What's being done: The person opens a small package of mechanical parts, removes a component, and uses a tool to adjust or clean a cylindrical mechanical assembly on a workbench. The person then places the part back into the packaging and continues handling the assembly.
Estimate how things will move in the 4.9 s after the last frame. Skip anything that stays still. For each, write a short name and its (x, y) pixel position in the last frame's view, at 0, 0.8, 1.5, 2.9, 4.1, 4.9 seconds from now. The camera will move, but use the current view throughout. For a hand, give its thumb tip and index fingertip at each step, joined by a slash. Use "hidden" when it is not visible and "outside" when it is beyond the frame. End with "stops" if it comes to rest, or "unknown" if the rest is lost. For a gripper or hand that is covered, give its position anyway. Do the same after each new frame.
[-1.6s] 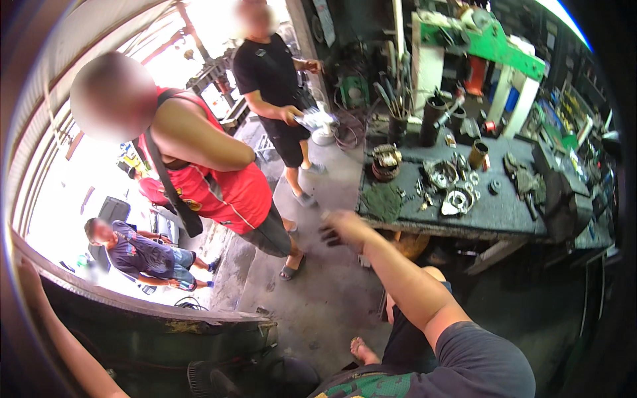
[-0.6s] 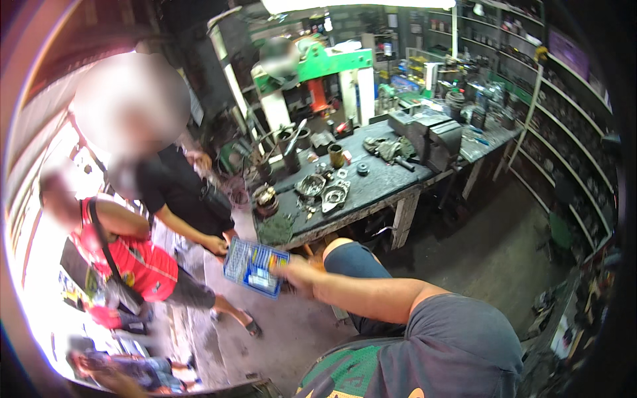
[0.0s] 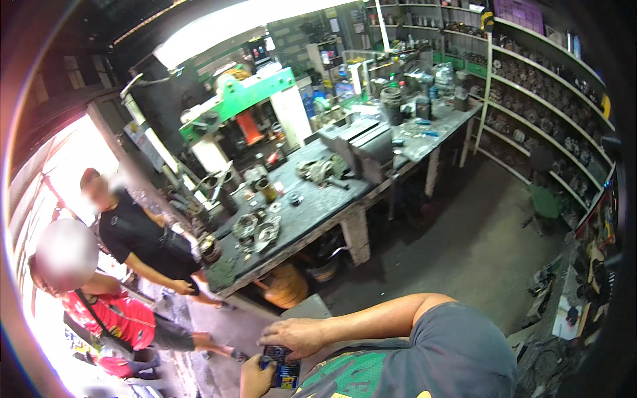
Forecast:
blue epoxy blister package: (280, 366) (467, 225) (461, 147) (434, 120) (426, 124) (418, 129)
left hand: (274, 362)/(269, 360) (462, 225)/(457, 229) (455, 155)/(453, 161) (432, 131)/(423, 128) (420, 134)/(413, 130) (414, 138)/(406, 135)
right hand: (289, 355)/(267, 338) (462, 236)/(465, 237) (459, 159)/(457, 160) (434, 126)/(430, 125) (429, 124)/(424, 123) (424, 126)/(419, 126)

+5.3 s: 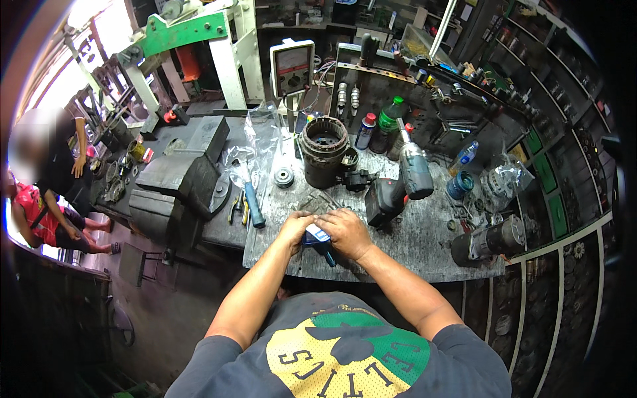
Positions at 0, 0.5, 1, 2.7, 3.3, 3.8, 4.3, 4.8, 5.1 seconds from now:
blue epoxy blister package: (317, 234) (313, 230) (343, 221) (342, 208) stops
small blue and white mixing tray: hidden hidden (283, 210) (285, 225) stops
small white epoxy tube: hidden hidden hidden (371, 251) (381, 259) (398, 254) (393, 253) (392, 266) (390, 266)
left hand: (313, 215)/(313, 214) (300, 210)/(301, 215) (270, 200)/(275, 201) (365, 257)/(365, 248) (372, 258)/(367, 265) (386, 252)/(385, 256) (384, 257)/(380, 241) (385, 264)/(376, 260) (385, 264)/(378, 262)
right hand: (327, 229)/(318, 220) (323, 239)/(315, 230) (350, 231)/(340, 219) (384, 240)/(382, 237) (380, 260)/(377, 259) (394, 256)/(391, 253) (394, 254)/(392, 250) (391, 273)/(386, 250) (388, 271)/(386, 259)

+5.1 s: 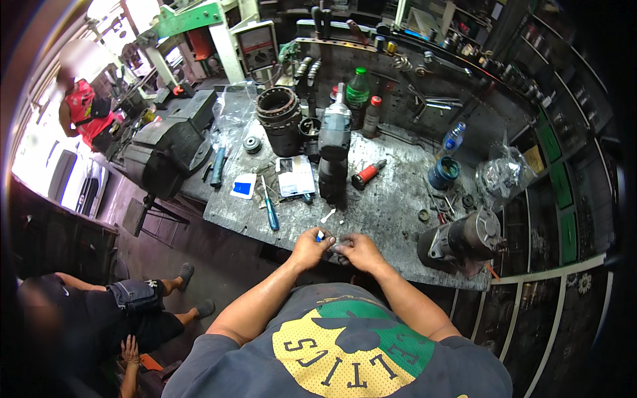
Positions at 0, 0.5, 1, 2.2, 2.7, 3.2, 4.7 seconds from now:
small white epoxy tube: (340, 246) (338, 246) hidden hidden hidden hidden (332, 225)
small epoxy tube with blue end: (320, 236) (323, 245) (311, 238) (315, 234) (326, 234) (316, 230) (305, 220)
left hand: (334, 242)/(330, 240) (328, 246)/(326, 240) (322, 241)/(318, 238) (320, 236)/(319, 229) (322, 237)/(324, 228) (322, 232)/(324, 227) (311, 212)/(317, 214)
right hand: (336, 251)/(340, 239) (334, 238)/(335, 246) (331, 234)/(331, 231) (331, 231)/(327, 225) (335, 229)/(331, 231) (360, 219)/(359, 214) (333, 234)/(330, 231)

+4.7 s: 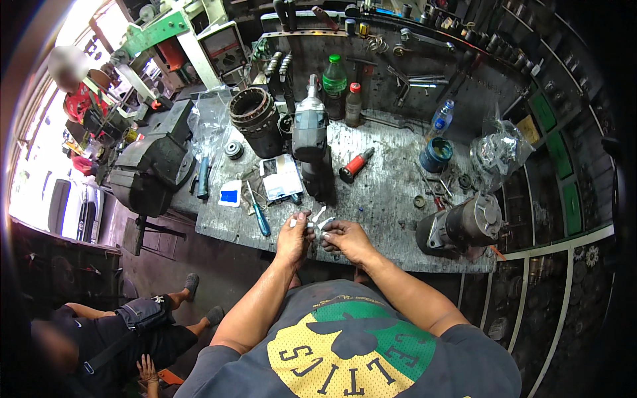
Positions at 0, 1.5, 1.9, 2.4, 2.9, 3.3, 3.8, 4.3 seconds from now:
blue epoxy blister package: (281, 177) (281, 177) (281, 177) (280, 176) (240, 196) (350, 254) stops
small epoxy tube with blue end: (296, 222) (301, 221) (293, 223) (351, 211) (379, 232) (387, 232) (370, 238) (371, 238)
left hand: (301, 213)/(307, 213) (304, 216)/(305, 209) (284, 221)/(287, 208) (293, 212)/(288, 192) (235, 228)/(237, 210) (341, 236)/(345, 222) (348, 256)/(348, 243) (348, 258)/(350, 242)
right hand: (327, 233)/(323, 229) (322, 214)/(322, 212) (331, 213)/(331, 200) (347, 213)/(343, 206) (377, 237)/(372, 233) (387, 238)/(385, 232) (371, 239)/(376, 238) (373, 238)/(376, 237)

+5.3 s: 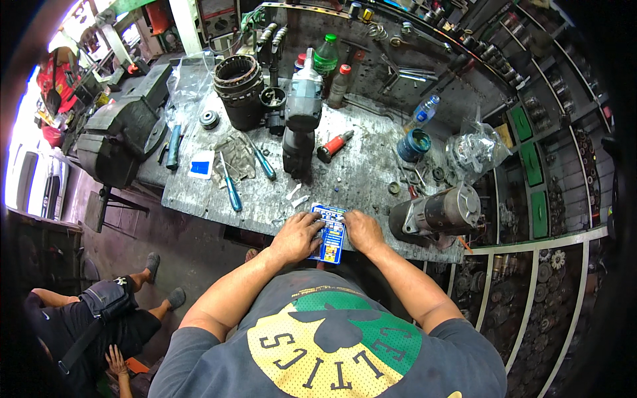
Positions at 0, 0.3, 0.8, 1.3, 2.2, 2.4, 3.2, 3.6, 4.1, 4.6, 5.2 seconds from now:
small epoxy tube with blue end: (343, 220) (343, 219) (342, 219) (342, 218) (341, 217) (342, 216) (340, 219) (340, 218) (346, 216) (353, 214) (294, 210)
left hand: (320, 241)/(323, 222) (321, 241)/(323, 222) (322, 241)/(324, 222) (321, 241)/(324, 222) (321, 241)/(323, 222) (321, 241)/(323, 222) (321, 242)/(323, 222) (320, 241)/(323, 223) (321, 241)/(323, 222) (322, 238)/(323, 221) (294, 215)/(295, 210)
right hand: (344, 222)/(346, 221) (342, 220)/(346, 219) (342, 218)/(347, 220) (341, 218)/(347, 220) (341, 217)/(344, 216) (342, 217)/(343, 213) (341, 218)/(345, 218) (341, 217)/(346, 219) (339, 222)/(342, 220) (350, 216)/(345, 215) (338, 190)/(339, 187)

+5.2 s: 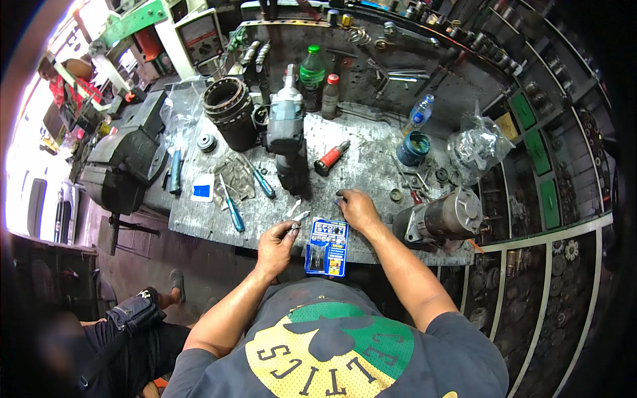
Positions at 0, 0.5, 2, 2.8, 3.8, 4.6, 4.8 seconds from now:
small white epoxy tube: (301, 216) (301, 216) (301, 217) (352, 223) (360, 234) (347, 235) (347, 236)
small epoxy tube with blue end: (295, 227) (300, 232) (288, 232) (276, 223) stops
left hand: (296, 231)/(297, 226) (300, 237)/(299, 231) (287, 236)/(285, 231) (311, 252)/(312, 237) (323, 249)/(323, 234) (316, 252)/(318, 235) (316, 251)/(318, 235)
right hand: (339, 202)/(340, 199) (316, 227)/(313, 222) (303, 223)/(308, 225) (349, 226)/(352, 221) (359, 229)/(356, 227) (346, 237)/(348, 234) (345, 236)/(348, 235)

